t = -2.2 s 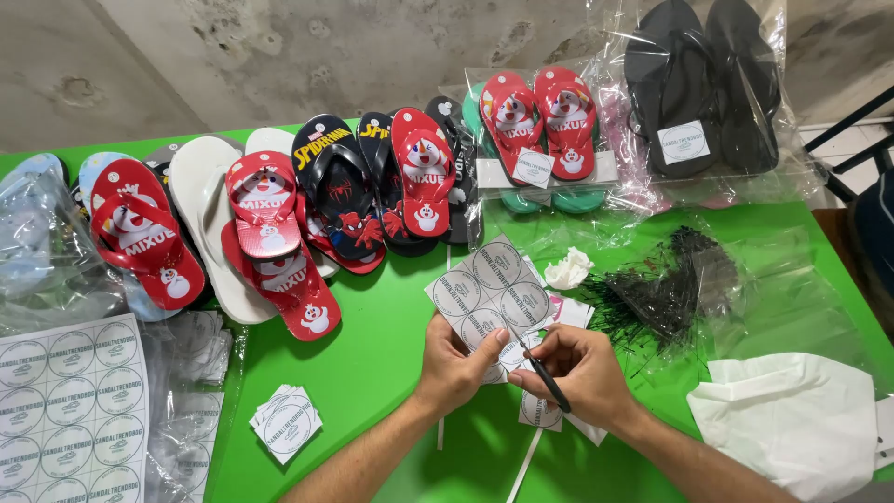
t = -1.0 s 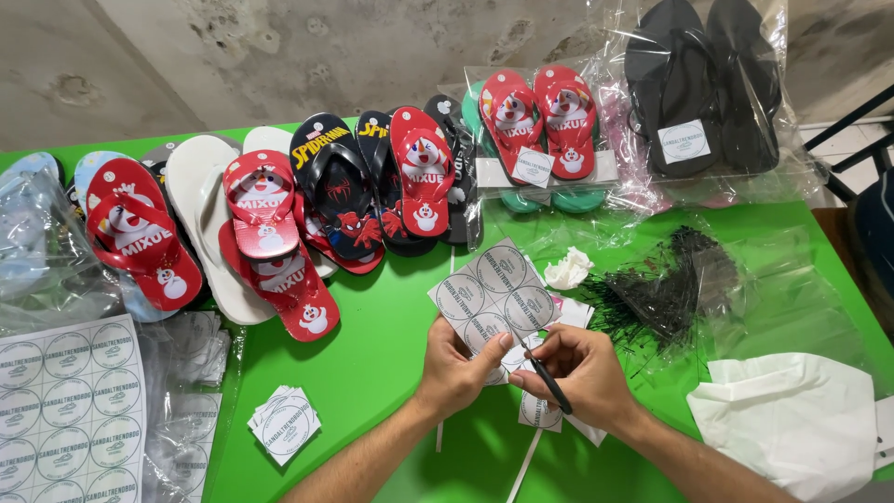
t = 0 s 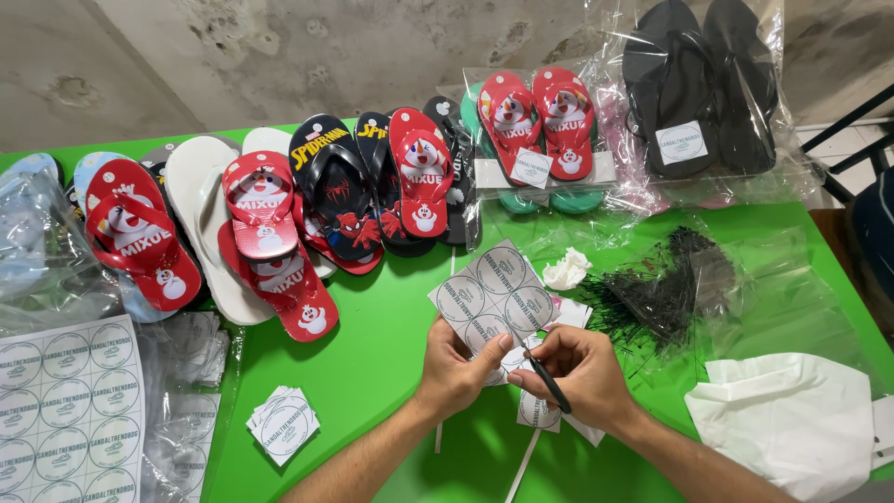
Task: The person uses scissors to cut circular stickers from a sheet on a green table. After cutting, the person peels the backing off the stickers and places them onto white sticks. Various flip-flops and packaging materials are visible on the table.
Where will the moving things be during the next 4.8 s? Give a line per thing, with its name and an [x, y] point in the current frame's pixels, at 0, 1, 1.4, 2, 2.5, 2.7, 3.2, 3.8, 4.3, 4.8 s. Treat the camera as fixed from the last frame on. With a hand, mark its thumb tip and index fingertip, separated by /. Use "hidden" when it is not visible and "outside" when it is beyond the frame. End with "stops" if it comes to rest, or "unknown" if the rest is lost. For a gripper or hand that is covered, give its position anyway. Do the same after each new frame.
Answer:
small sheet of four round stickers: [493, 302] [497, 304] [499, 306] [501, 307] [502, 307] [502, 307] [501, 308] [497, 307] [495, 311] [504, 318]
left hand: [510, 336]/[505, 323] [514, 340]/[505, 335] [516, 341]/[511, 334] [518, 344]/[513, 336] [517, 344]/[514, 325] [517, 344]/[515, 322] [517, 345]/[516, 331] [511, 342]/[507, 324] [481, 323]/[486, 313] [496, 325]/[496, 312]
right hand: [512, 379]/[535, 366] [513, 381]/[536, 365] [513, 381]/[534, 364] [514, 381]/[535, 362] [514, 380]/[534, 362] [514, 380]/[534, 362] [512, 380]/[533, 362] [512, 380]/[531, 362] [520, 368]/[546, 356] [518, 370]/[539, 345]

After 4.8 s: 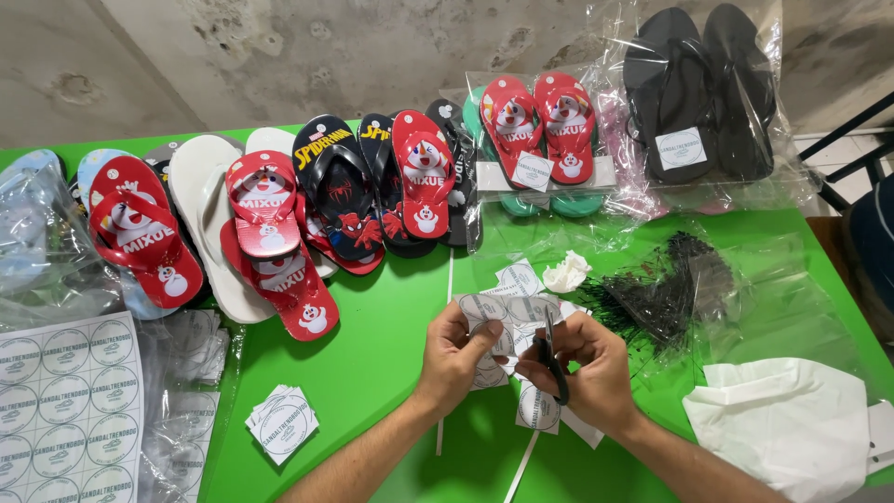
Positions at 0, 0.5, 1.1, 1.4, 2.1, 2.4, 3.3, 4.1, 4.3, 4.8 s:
black-handled scissors: [553, 359] [556, 357] [571, 334] [564, 336] [582, 329] [536, 362] [529, 367] stops
small sheet of four round stickers: [506, 319] [504, 313] [502, 298] [499, 296] [498, 299] [475, 280] [465, 283] stops
left hand: [498, 325]/[497, 313] [505, 324]/[489, 320] [501, 323]/[493, 302] [502, 321]/[496, 302] [495, 322]/[493, 312] [476, 304]/[473, 296] [482, 311]/[484, 339] stops
right hand: [519, 370]/[540, 345] [525, 366]/[550, 347] [539, 345]/[557, 324] [532, 345]/[553, 323] [552, 334]/[572, 314] [513, 379]/[515, 364] [505, 381]/[512, 377] stops

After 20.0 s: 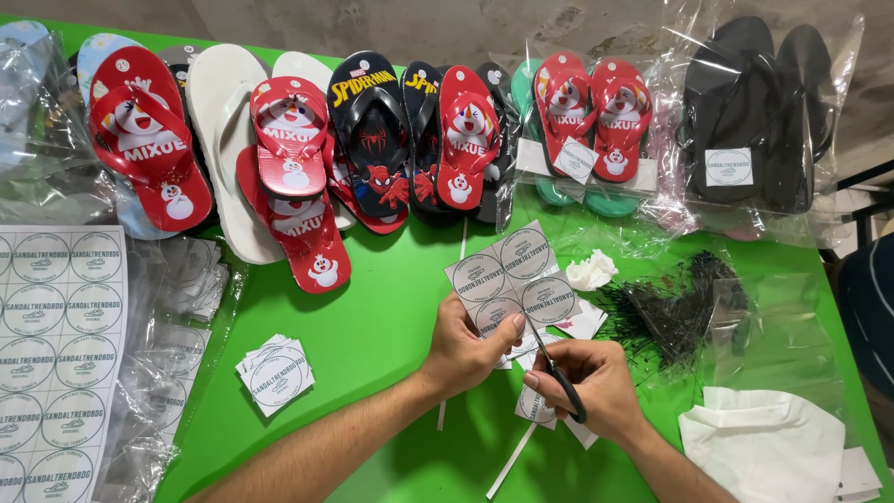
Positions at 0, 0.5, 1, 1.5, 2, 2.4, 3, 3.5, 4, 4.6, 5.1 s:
small sheet of four round stickers: [513, 286] [514, 288] [514, 288] [515, 289] [519, 292] [516, 291] [522, 294] [525, 295] stops
left hand: [524, 317]/[520, 322] [523, 318]/[519, 328] [525, 319]/[522, 324] [525, 320]/[523, 318] [528, 323]/[526, 313] [528, 323]/[524, 320] [532, 327]/[524, 323] [534, 327]/[527, 317] stops

